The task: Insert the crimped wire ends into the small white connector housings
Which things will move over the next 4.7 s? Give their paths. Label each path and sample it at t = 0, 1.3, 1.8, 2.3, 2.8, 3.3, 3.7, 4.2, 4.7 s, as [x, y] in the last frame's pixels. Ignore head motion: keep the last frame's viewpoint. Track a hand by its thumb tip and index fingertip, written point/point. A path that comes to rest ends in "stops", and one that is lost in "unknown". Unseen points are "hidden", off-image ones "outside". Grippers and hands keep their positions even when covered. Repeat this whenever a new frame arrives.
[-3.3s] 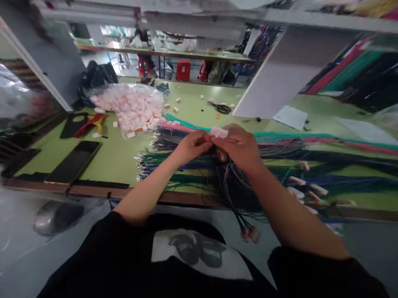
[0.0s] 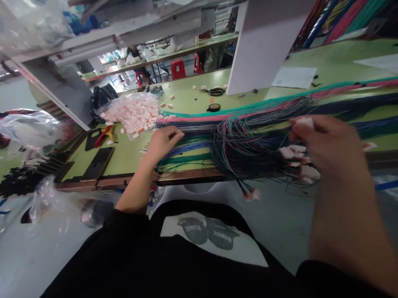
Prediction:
small white connector housing: hidden hidden hidden hidden hidden hidden [139, 128] [128, 141] [141, 158]
left hand: [181, 133]/[181, 138] [123, 147]/[126, 149] [150, 124]/[151, 122] [141, 117]/[140, 114] [159, 130]/[157, 129] [151, 130]/[153, 127] [141, 126]/[144, 125] [133, 141]/[131, 138] [143, 159]/[146, 155]
right hand: [285, 124]/[278, 124] [192, 163]/[191, 167] [191, 164]/[192, 167] [191, 163]/[191, 168] [191, 163]/[191, 169] [192, 163]/[190, 169] [189, 163]/[189, 167] [191, 157]/[189, 158] [195, 145]/[197, 149]

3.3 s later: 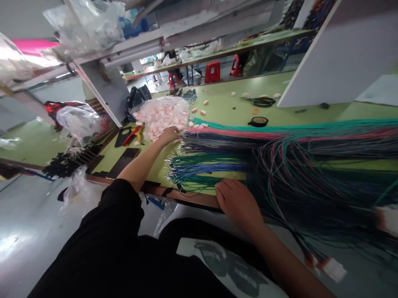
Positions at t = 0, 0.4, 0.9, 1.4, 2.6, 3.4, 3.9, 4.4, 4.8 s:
small white connector housing: hidden [166, 135] [154, 150] [165, 175] [181, 183] [186, 186] [184, 196] [176, 195] [176, 190]
green crimped wire: hidden hidden hidden [239, 181] [192, 190] [194, 193] [193, 190] [190, 204] hidden
left hand: [178, 138]/[180, 135] [168, 134]/[172, 132] [159, 152]/[157, 148] [168, 177]/[170, 171] [183, 189]/[186, 177] [190, 192]/[191, 182] [188, 201]/[190, 191] [178, 201]/[182, 190] [178, 196]/[181, 186]
right hand: [220, 189]/[217, 194] [217, 187]/[215, 190] [222, 182]/[218, 182] [233, 174]/[234, 178] [197, 189]/[197, 199] [198, 194]/[196, 200] [203, 182]/[200, 188] [218, 167]/[214, 169] [212, 166]/[209, 165]

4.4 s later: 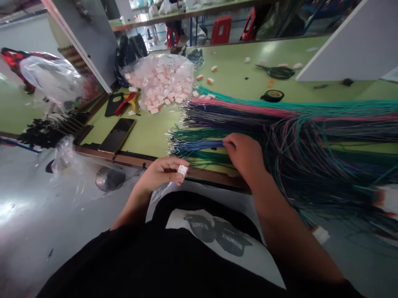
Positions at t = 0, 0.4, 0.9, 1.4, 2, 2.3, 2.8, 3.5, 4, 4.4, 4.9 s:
small white connector housing: [183, 171] [182, 166] [181, 161] [180, 157] [182, 158] [184, 158] [187, 160] [190, 165] [189, 165] [189, 163] [188, 158]
blue crimped wire: [221, 144] [221, 139] [224, 147] [189, 159] [192, 162] [192, 161] [194, 164] hidden hidden hidden hidden
dark green crimped wire: hidden hidden hidden hidden hidden hidden hidden hidden hidden [210, 136] [244, 132]
left hand: [185, 177]/[188, 166] [185, 172]/[187, 162] [185, 166]/[186, 157] [183, 162]/[185, 151] [186, 162]/[187, 152] [187, 163]/[188, 153] [192, 165]/[192, 156] [195, 170]/[195, 161] [193, 172]/[195, 163] [192, 168]/[194, 158] [192, 164]/[192, 154]
right hand: [226, 143]/[221, 146] [222, 142]/[217, 141] [230, 145]/[228, 151] [194, 158]/[190, 164] [199, 160]/[199, 169] [200, 161]/[201, 171] [197, 164]/[196, 171] [204, 158]/[203, 167] [229, 131]/[223, 135] [221, 134]/[217, 136] [252, 129]/[245, 133]

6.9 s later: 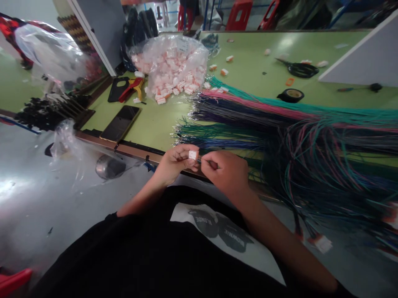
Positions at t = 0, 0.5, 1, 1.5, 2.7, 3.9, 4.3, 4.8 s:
black crimped wire: hidden hidden hidden [254, 119] [202, 153] [202, 157] hidden hidden
left hand: [200, 160]/[197, 151] [201, 161]/[198, 152] [199, 162]/[198, 152] [198, 163]/[198, 152] [199, 157]/[197, 148] [204, 161]/[200, 150] [200, 157]/[195, 147] [197, 152]/[192, 143]
right hand: [205, 160]/[204, 168] [207, 159]/[204, 164] [241, 129]/[233, 133] [259, 120]/[253, 119] [209, 153]/[207, 160] [205, 158]/[201, 164] [250, 115]/[245, 117] [271, 103]/[266, 104]

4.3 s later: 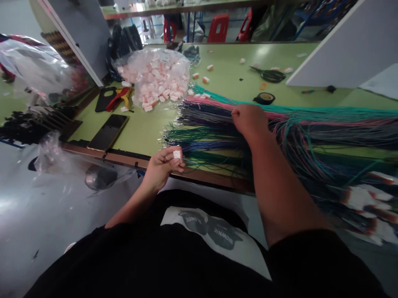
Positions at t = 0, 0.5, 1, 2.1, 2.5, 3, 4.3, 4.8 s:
dark purple crimped wire: hidden [246, 107] [241, 122] [188, 154] [187, 156] [187, 157] hidden hidden
gray crimped wire: hidden hidden hidden hidden hidden hidden [233, 115] [187, 151]
right hand: [230, 117]/[226, 120] [246, 106]/[243, 107] [243, 116]/[236, 115] [196, 152]/[195, 161] [193, 156]/[191, 163] [194, 151]/[192, 157] [239, 113]/[236, 119] [193, 149]/[188, 154]

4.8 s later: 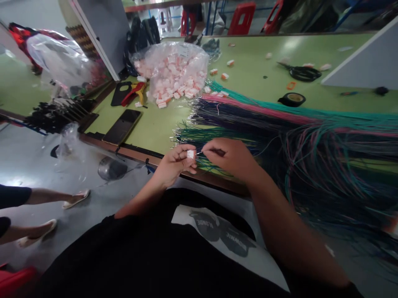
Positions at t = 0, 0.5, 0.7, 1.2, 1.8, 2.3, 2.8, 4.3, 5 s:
small white connector housing: [191, 154] [191, 154] [195, 157] [195, 156] [207, 143] [206, 130] [207, 126] [210, 129] [210, 130]
pink crimped wire: hidden hidden hidden hidden hidden [259, 108] [256, 97] [271, 136] [267, 139]
left hand: [198, 158]/[194, 149] [199, 159]/[195, 150] [200, 161]/[197, 151] [201, 161]/[198, 151] [207, 149]/[215, 138] [208, 136]/[212, 129] [210, 132]/[213, 124] [215, 135]/[216, 126] [216, 135]/[217, 128]
right hand: [206, 151]/[201, 156] [207, 154]/[205, 160] [205, 154]/[204, 162] [203, 154]/[200, 162] [261, 105]/[257, 106] [264, 109]/[259, 111] [250, 98]/[244, 97] [222, 130]/[218, 136] [221, 131]/[217, 134]

